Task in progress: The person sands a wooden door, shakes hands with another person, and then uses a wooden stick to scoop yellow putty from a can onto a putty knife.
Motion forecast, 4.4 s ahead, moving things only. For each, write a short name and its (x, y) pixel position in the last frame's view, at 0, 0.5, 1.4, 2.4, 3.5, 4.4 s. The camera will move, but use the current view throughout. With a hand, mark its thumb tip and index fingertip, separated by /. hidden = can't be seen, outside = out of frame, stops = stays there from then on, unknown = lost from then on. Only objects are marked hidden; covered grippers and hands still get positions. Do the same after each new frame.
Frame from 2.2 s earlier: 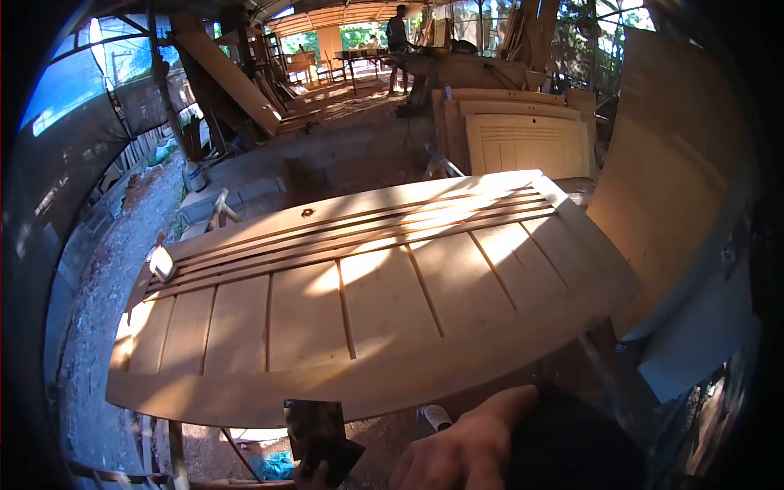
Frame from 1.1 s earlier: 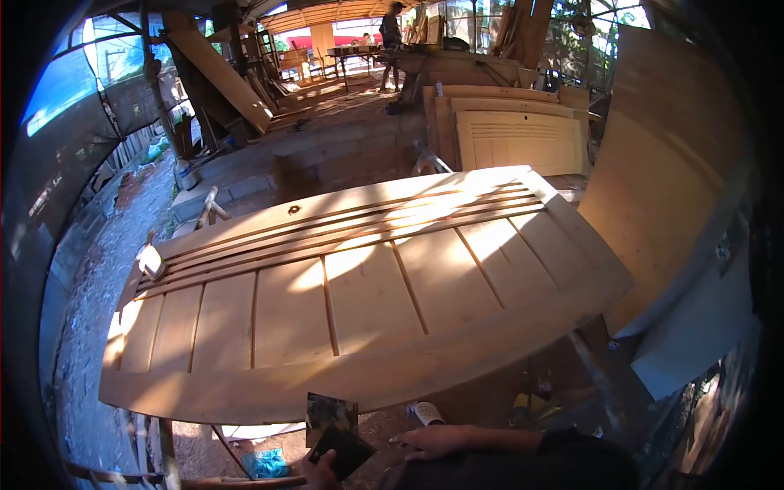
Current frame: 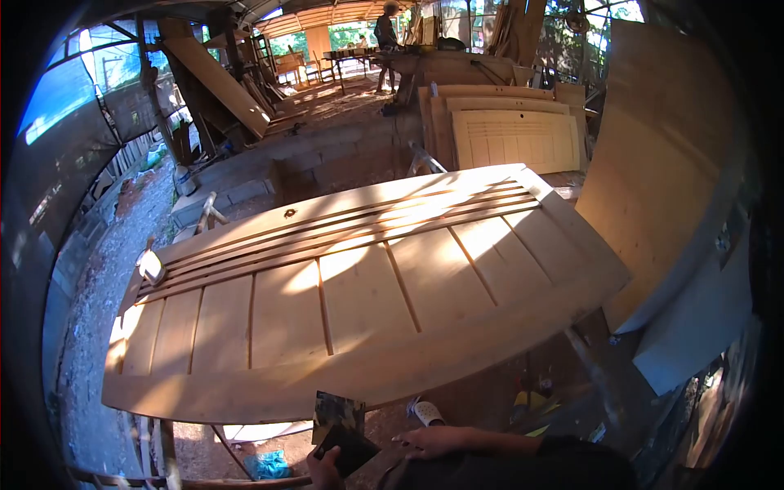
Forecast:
black putty scraper: (347, 450) (350, 450) (342, 455) (310, 471) (216, 336) (220, 343)
yellow-stained metal putty scraper: (338, 413) (345, 412) (332, 424) (311, 441) (277, 327) (282, 332)
left hand: (336, 448)/(330, 441) (340, 449)/(336, 440) (335, 456)/(332, 446) (314, 480)/(317, 472) (216, 345)/(213, 329) (221, 361)/(220, 338)
right hand: (407, 457)/(393, 438) (411, 460)/(397, 441) (420, 451)/(416, 436) (330, 442)/(322, 447) (289, 310)/(280, 310) (289, 315)/(282, 313)

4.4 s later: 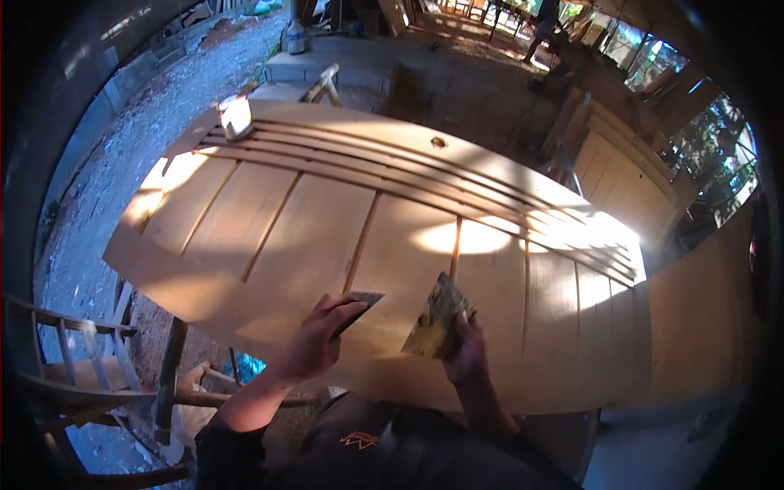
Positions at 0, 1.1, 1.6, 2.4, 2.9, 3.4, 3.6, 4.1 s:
black putty scraper: (355, 309) (390, 321) (402, 312) (442, 315) (389, 267) (381, 284) (385, 301) (393, 303)
yellow-stained metal putty scraper: (439, 322) (441, 365) (449, 360) (463, 373) (488, 388) (478, 433) (480, 452) (488, 452)
left hand: (342, 329)/(362, 305) (389, 318)/(388, 288) (402, 314)/(402, 282) (438, 314)/(441, 286) (391, 262)/(398, 250) (386, 283)/(395, 272) (390, 301)/(399, 291) (398, 300)/(408, 289)
right hand: (462, 311)/(447, 298) (459, 345)/(443, 338) (470, 342)/(453, 336) (483, 358)/(469, 345) (505, 378)/(500, 363) (497, 431)/(497, 423) (495, 454)/(494, 446) (505, 452)/(504, 445)

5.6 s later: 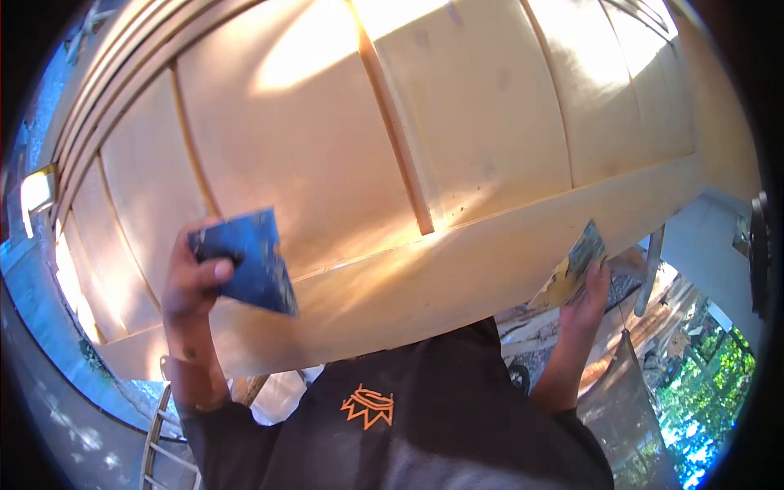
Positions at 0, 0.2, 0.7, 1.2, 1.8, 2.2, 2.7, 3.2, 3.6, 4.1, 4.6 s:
black putty scraper: (245, 260) (270, 280) (405, 219) (494, 292) (259, 336) (190, 340) (169, 364) (157, 379) (448, 360) (503, 371) (544, 377)
yellow-stained metal putty scraper: (572, 268) (577, 236) (578, 238) (574, 220) (634, 265) (598, 325) (568, 397) (558, 387) (549, 374) (605, 367) (592, 372)
left hand: (229, 268)/(238, 235) (260, 286)/(271, 261) (384, 225)/(416, 211) (460, 309)/(494, 289) (275, 418)/(288, 399) (189, 353)/(178, 330) (471, 432)/(489, 406) (149, 373)/(150, 362) (431, 375)/(434, 351) (566, 388)/(577, 381) (538, 386)/(552, 366)
right hand: (597, 265)/(592, 237) (601, 230)/(594, 203) (600, 236)/(595, 208) (602, 225)/(593, 196) (644, 273)/(640, 251) (610, 337)/(608, 315) (581, 412)/(587, 385) (573, 401)/(576, 376) (570, 383)/(569, 368) (617, 368)/(613, 362) (606, 372)/(601, 366)

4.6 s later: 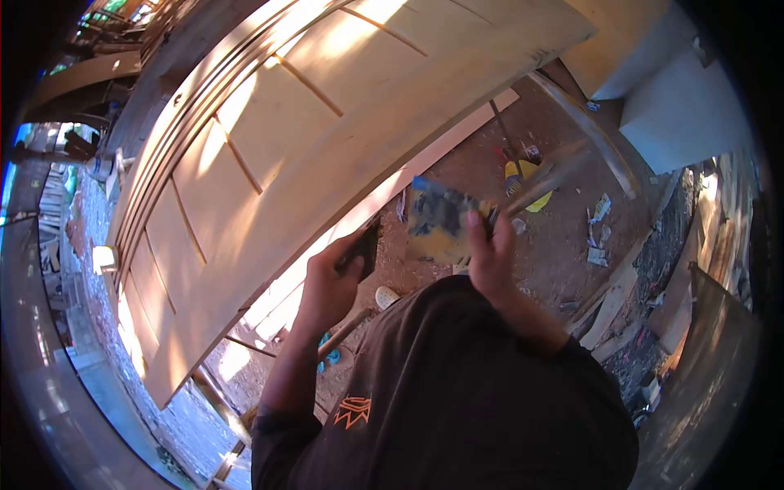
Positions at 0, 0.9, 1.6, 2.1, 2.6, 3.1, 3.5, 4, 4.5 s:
black putty scraper: (363, 249) (377, 282) (404, 268) (454, 225) (408, 188) (317, 172) (299, 177) (332, 187) (288, 179)
yellow-stained metal putty scraper: (445, 223) (458, 239) (455, 235) (477, 219) (428, 162) (309, 138) (297, 145) (294, 148) (292, 150)
can of yellow putty: (105, 258) (105, 258) (105, 258) (105, 258) (105, 258) (105, 258) (105, 260) (112, 262) (122, 218)
round metal can lid: hidden hidden hidden hidden hidden hidden (95, 262) (98, 240) (103, 211)
flat wooden stick: (96, 260) (96, 260) (96, 260) (96, 260) (96, 260) (96, 260) (92, 253) (95, 252) (108, 201)
left hand: (361, 261)/(364, 233) (388, 288)/(400, 276) (398, 262)/(392, 251) (434, 215)/(432, 208) (395, 187)/(382, 183) (110, 255)/(91, 253) (100, 266)/(88, 277) (102, 246)/(101, 252) (113, 215)/(97, 210)
right hand: (472, 212)/(468, 216) (467, 224)/(454, 240) (476, 216)/(473, 219) (507, 193)/(503, 211) (451, 162)/(452, 176) (321, 153)/(338, 139) (295, 160)/(321, 146) (335, 167)/(358, 154) (301, 165)/(323, 148)

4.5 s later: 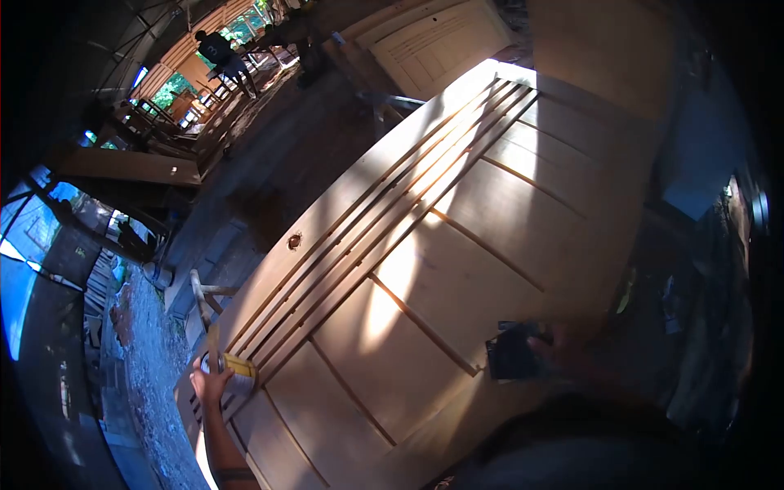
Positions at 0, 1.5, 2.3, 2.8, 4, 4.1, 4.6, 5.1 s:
black putty scraper: (511, 356) (653, 327) (640, 316) (641, 312) (635, 316) (635, 311) (628, 314) (637, 314)
yellow-stained metal putty scraper: (510, 328) hidden hidden hidden hidden (643, 281) (635, 289) (654, 294)
can of yellow putty: (235, 374) (520, 284) (512, 277) stops
round metal can lid: (212, 364) (523, 253) (528, 256) (523, 255) (417, 369) (435, 372) (422, 368) (422, 368)
flat wooden stick: (213, 349) (529, 248) (540, 249) (536, 255) (401, 377) (416, 377) (417, 360) (417, 360)
left hand: (230, 373)/(199, 359) (554, 289)/(509, 238) (521, 306)/(565, 245) (509, 303)/(548, 245) (436, 394)/(406, 355) (454, 395)/(413, 358) (622, 317)/(616, 301) (631, 313)/(627, 297)
right hand: (531, 344)/(538, 323) (671, 320)/(667, 318) (659, 310)/(655, 307) (660, 304)/(658, 302) (655, 305)/(649, 302) (654, 302)/(649, 296) (651, 306)/(644, 312) (665, 312)/(658, 322)

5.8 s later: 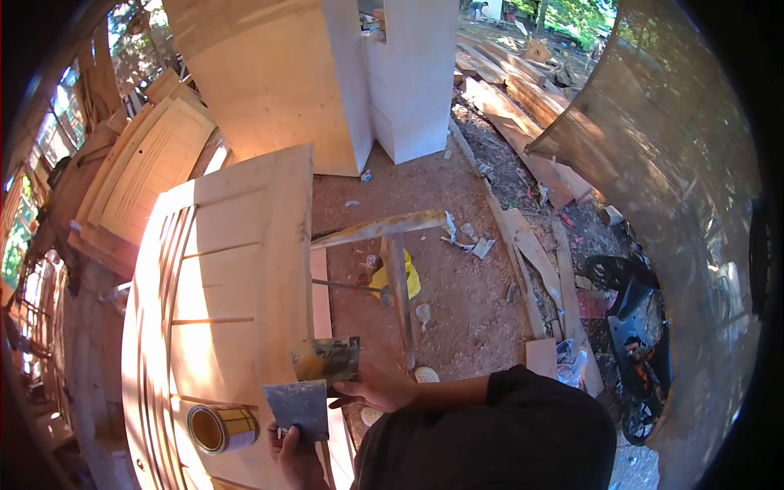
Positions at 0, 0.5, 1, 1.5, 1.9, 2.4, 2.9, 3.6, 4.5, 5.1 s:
black putty scraper: (298, 410) (319, 405) (337, 398) (368, 368) (332, 371) (290, 372) (260, 391) (265, 383) stops
yellow-stained metal putty scraper: (326, 360) (312, 359) (316, 356) (338, 335) (301, 339) (258, 342) (229, 359) (237, 356) (233, 359) (231, 364)
flat wooden stick: outside outside outside outside outside outside outside (166, 463) (192, 466) (229, 470)
left hand: (294, 432)/(283, 417) (322, 426)/(304, 417) (341, 415)/(320, 405) (303, 461)/(289, 463) unknown
right hand: (335, 384)/(322, 373) (328, 392)/(319, 377) (338, 386)/(327, 381) (360, 360)/(355, 350) unknown

